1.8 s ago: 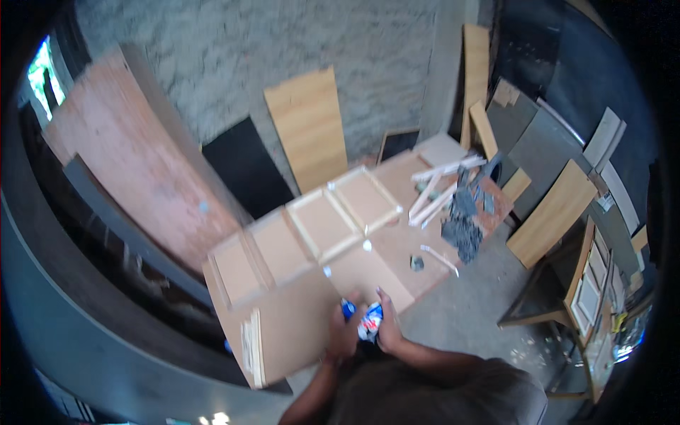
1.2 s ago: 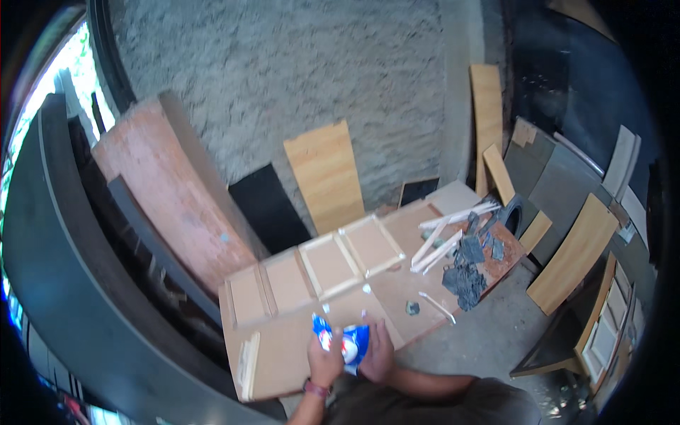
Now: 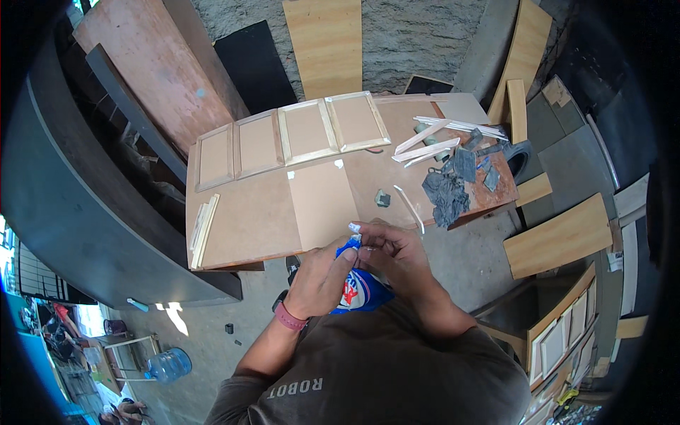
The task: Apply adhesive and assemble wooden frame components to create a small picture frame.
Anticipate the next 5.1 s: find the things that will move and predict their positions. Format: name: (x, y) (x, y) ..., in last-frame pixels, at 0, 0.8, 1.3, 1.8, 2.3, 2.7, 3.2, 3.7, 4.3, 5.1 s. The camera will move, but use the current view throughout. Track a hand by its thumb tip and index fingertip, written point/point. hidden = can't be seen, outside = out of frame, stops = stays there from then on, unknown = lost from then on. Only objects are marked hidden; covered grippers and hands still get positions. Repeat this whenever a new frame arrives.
blue and white glue pouch: (356, 287) (360, 284) (339, 269) (339, 267) (343, 266) (333, 261) (317, 264) (316, 266) (311, 265) (276, 286)
MDF panel with glue-dabbed corners: (323, 199) (323, 199) (323, 199) (324, 201) (322, 206) (323, 203) (324, 204) (324, 205) (321, 206) (270, 225)
left hand: (351, 249)/(361, 251) (359, 244)/(365, 251) (342, 238)/(339, 245) (346, 255)/(342, 241) (350, 255)/(346, 243) (336, 251)/(330, 237) (313, 246)/(305, 238) (310, 248)/(301, 240) (305, 249)/(295, 241) (264, 273)/(262, 275)
right hand: (360, 252)/(350, 225) (369, 251)/(361, 235) (391, 236)/(384, 210) (375, 237)/(374, 220) (371, 240)/(371, 222) (366, 235)/(372, 214) (361, 233)/(370, 211) (360, 232)/(367, 208) (356, 236)/(372, 209) (308, 248)/(313, 218)

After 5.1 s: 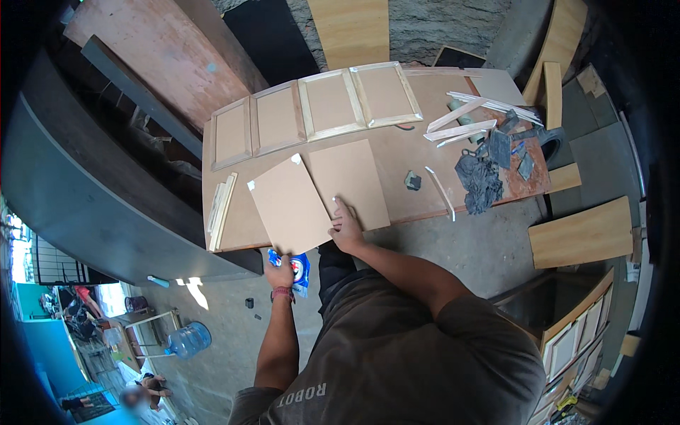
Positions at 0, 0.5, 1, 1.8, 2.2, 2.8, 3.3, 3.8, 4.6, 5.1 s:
blue and white glue pouch: (296, 269) (285, 265) (289, 270) (322, 261) (346, 233) (352, 194) (356, 194) (338, 224) (283, 257) (289, 249)
MDF panel with glue-dabbed corners: (290, 205) (284, 205) (284, 204) (288, 200) (286, 194) (292, 175) (293, 181) (286, 191) (285, 202) (296, 199)
plain MDF panel: (351, 185) (351, 185) (347, 188) (431, 123) (513, 79) (503, 82) (493, 80) stops
left hand: (284, 256)/(282, 257) (274, 251)/(267, 248) (277, 257)/(266, 254) (313, 253)/(301, 235) (335, 225)/(328, 206) (344, 189)/(335, 172) (344, 190)/(337, 172) (326, 218)/(320, 206) (274, 241)/(261, 232) (285, 233)/(279, 226)
right hand: (331, 230)/(336, 198) (349, 223)/(356, 193) (381, 224)/(405, 195) (458, 183)/(486, 173) (520, 120)/(542, 133) (508, 92)/(519, 108) (505, 93)/(521, 109) (439, 152)/(457, 140) (332, 226)/(341, 193) (326, 223)/(339, 192)

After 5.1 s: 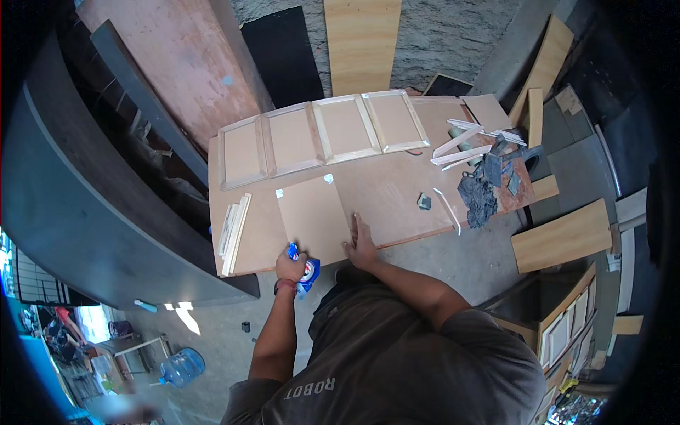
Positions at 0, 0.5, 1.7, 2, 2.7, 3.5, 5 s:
blue and white glue pouch: (307, 270) (339, 262) (368, 263) (367, 265) (369, 263) (370, 261) hidden
MDF panel with glue-dabbed corners: (314, 220) (360, 211) (367, 203) stops
left hand: (303, 253)/(295, 247) (343, 248)/(336, 236) (373, 262)/(369, 249) (372, 261)/(368, 248) (372, 260)/(369, 247) (374, 256)/(370, 242) unknown
right hand: (346, 243)/(359, 213) (388, 234)/(409, 210) (408, 254)/(412, 233) (408, 251)/(411, 229) (402, 251)/(403, 228) (410, 252)/(408, 231) (410, 253)/(405, 231)

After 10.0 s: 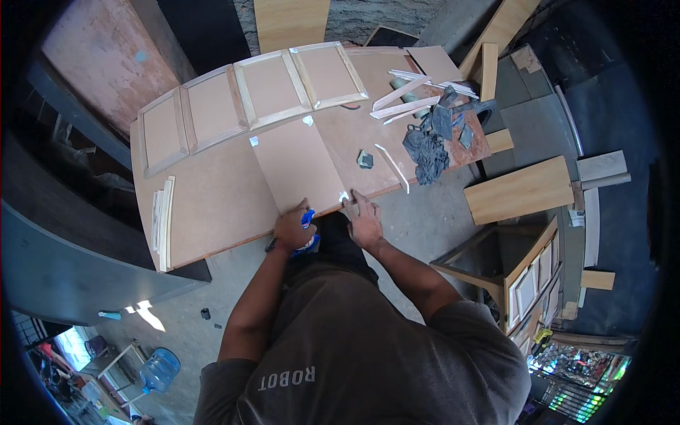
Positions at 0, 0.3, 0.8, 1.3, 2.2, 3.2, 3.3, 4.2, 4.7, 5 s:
blue and white glue pouch: (309, 232) (309, 232) (312, 231) (314, 244) (311, 259) (274, 246) (277, 246) (287, 230) (282, 229) (280, 233)
MDF panel with glue-dabbed corners: (296, 166) (296, 166) (296, 166) (296, 166) (296, 166) (296, 166) (298, 170) (293, 171) (295, 176) (292, 180)
left hand: (311, 227)/(306, 207) (312, 227)/(306, 206) (314, 224)/(309, 203) (312, 223)/(309, 219) (312, 230)/(312, 235) (282, 231)/(278, 225) (286, 231)/(282, 221) (293, 230)/(287, 219) (287, 233)/(281, 221) (285, 238)/(281, 226)
right hand: (353, 223)/(347, 199) (351, 224)/(341, 200) (352, 212)/(359, 186) (326, 217)/(326, 190) (322, 224)/(313, 212) (316, 218)/(310, 196) (314, 220)/(309, 197) (321, 215)/(320, 192) (321, 215)/(319, 191) (324, 211)/(327, 186)

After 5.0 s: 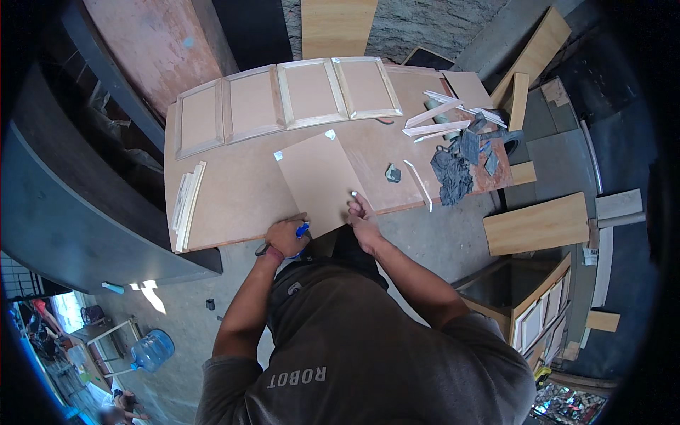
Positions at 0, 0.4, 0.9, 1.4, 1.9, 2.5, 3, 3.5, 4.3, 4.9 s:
blue and white glue pouch: (302, 233) (308, 236) (318, 231) stops
MDF panel with glue-dabbed corners: (321, 184) (315, 182) (305, 183) stops
left hand: (306, 238)/(303, 226) (313, 241)/(310, 227) (323, 236)/(321, 220) (325, 231)/(320, 218) (326, 232)/(321, 218) (325, 231)/(320, 218) (325, 230)/(321, 215) (325, 230)/(320, 216) (324, 230)/(320, 217) (324, 229)/(320, 210)
right hand: (347, 218)/(353, 194) (346, 212)/(356, 185) (349, 219)/(358, 192) (361, 231)/(361, 202) stops

